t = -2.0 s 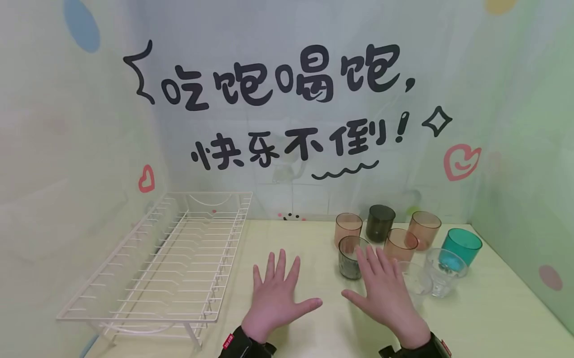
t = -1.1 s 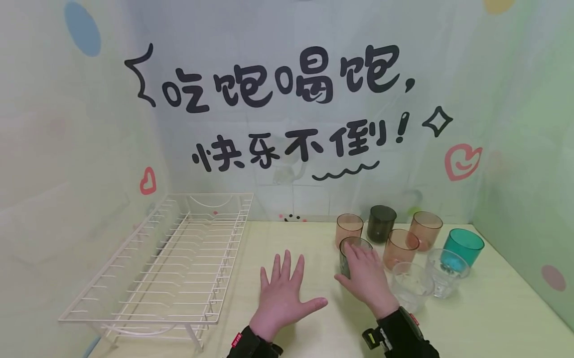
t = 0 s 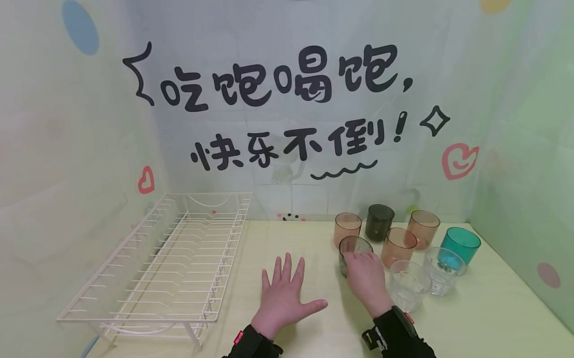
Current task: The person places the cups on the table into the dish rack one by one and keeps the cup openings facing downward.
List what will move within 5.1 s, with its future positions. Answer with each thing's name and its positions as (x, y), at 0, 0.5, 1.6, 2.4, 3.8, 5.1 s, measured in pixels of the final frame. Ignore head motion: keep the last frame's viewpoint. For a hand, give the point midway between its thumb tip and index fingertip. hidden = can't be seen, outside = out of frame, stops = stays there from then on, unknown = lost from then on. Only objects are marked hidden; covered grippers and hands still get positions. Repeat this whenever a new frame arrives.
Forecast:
smoky gray translucent cup: (354, 256) (355, 259) (355, 254) (347, 250) (333, 252) (334, 254)

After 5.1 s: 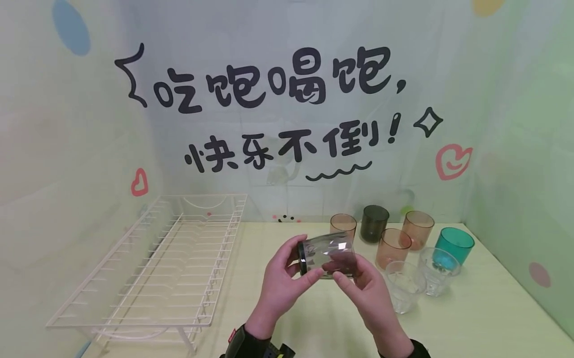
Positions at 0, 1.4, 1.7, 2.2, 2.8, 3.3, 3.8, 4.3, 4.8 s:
smoky gray translucent cup: (327, 256) (311, 255) (304, 254) (283, 242) (260, 229) (237, 220) (220, 211) (205, 207) (194, 210)
left hand: (309, 250) (293, 250) (285, 248) (268, 236) (248, 223) (227, 212) (212, 202) (198, 198) (189, 201)
right hand: (329, 262) (345, 266) (346, 269) (347, 275) (348, 282) (347, 288) (346, 294) (346, 298) (341, 300)

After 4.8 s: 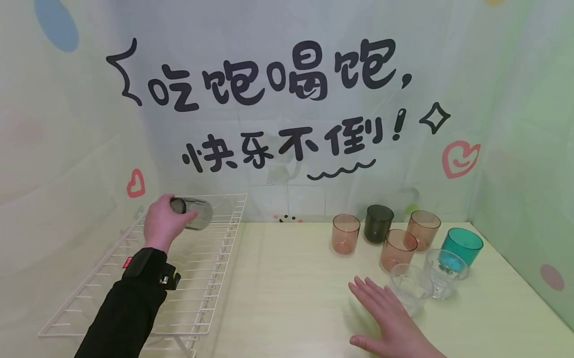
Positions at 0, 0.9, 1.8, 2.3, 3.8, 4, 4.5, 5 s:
smoky gray translucent cup: (192, 212) (179, 214) (180, 216) (179, 216) (181, 211) stops
left hand: (187, 203) (174, 206) (178, 205) (177, 205) (180, 198) (182, 196) (195, 199) (200, 204)
right hand: (344, 306) (351, 302) (352, 301) (354, 302) (372, 294) (376, 293) (381, 290) (384, 290)

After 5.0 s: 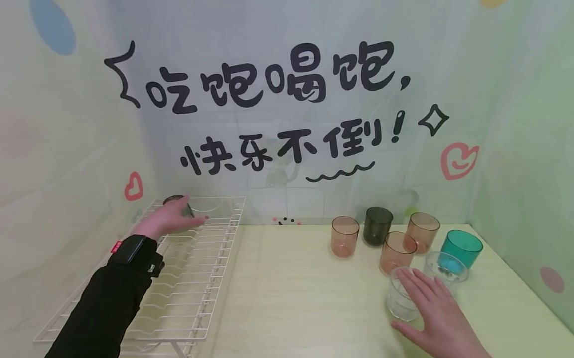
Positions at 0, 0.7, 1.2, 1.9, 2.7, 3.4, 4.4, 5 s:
clear faceted glass: (404, 294) (404, 294) (404, 294) (405, 294) (402, 295) (385, 286) (369, 262) (355, 254)
left hand: (198, 207) (213, 215) (226, 223) (237, 230) (248, 237) (259, 239) (278, 235) (290, 235)
right hand: (384, 293) (387, 292) (390, 291) (390, 299) (392, 300) (385, 290) (372, 270) (359, 263)

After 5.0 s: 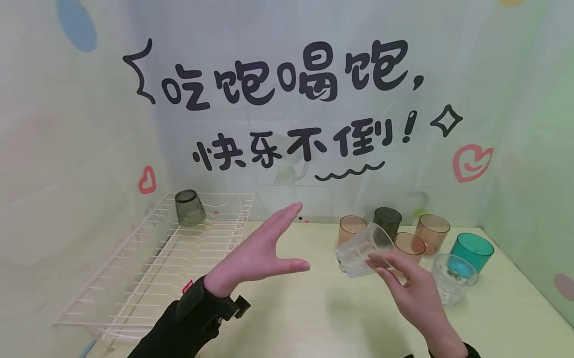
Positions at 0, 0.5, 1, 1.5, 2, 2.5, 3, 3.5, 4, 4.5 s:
clear faceted glass: (364, 251) (357, 246) (356, 240) (353, 237) (350, 238) (348, 238) (346, 240) (342, 239) (337, 237) (331, 235)
left hand: (299, 231) (310, 234) (321, 233) (326, 232) (328, 233) (327, 235) (325, 235) (321, 235) (316, 233) (310, 230)
right hand: (367, 262) (364, 256) (367, 249) (365, 247) (362, 247) (359, 248) (358, 250) (355, 251) (353, 254) (354, 257)

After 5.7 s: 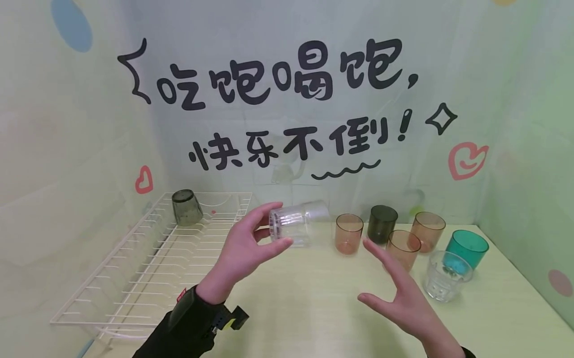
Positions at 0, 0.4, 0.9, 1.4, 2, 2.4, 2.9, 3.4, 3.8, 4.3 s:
clear faceted glass: (300, 225) (291, 223) (276, 217) (261, 210) (244, 205) (235, 204) (226, 203) (218, 202) (214, 203) (213, 205)
left hand: (282, 222) (275, 220) (261, 214) (248, 206) (233, 200) (227, 198) (218, 196) (211, 193) (209, 193) (213, 197)
right hand: (356, 265) (360, 269) (365, 275) (369, 276) (373, 278) (376, 283) (382, 286) (386, 288) (390, 288) (394, 286)

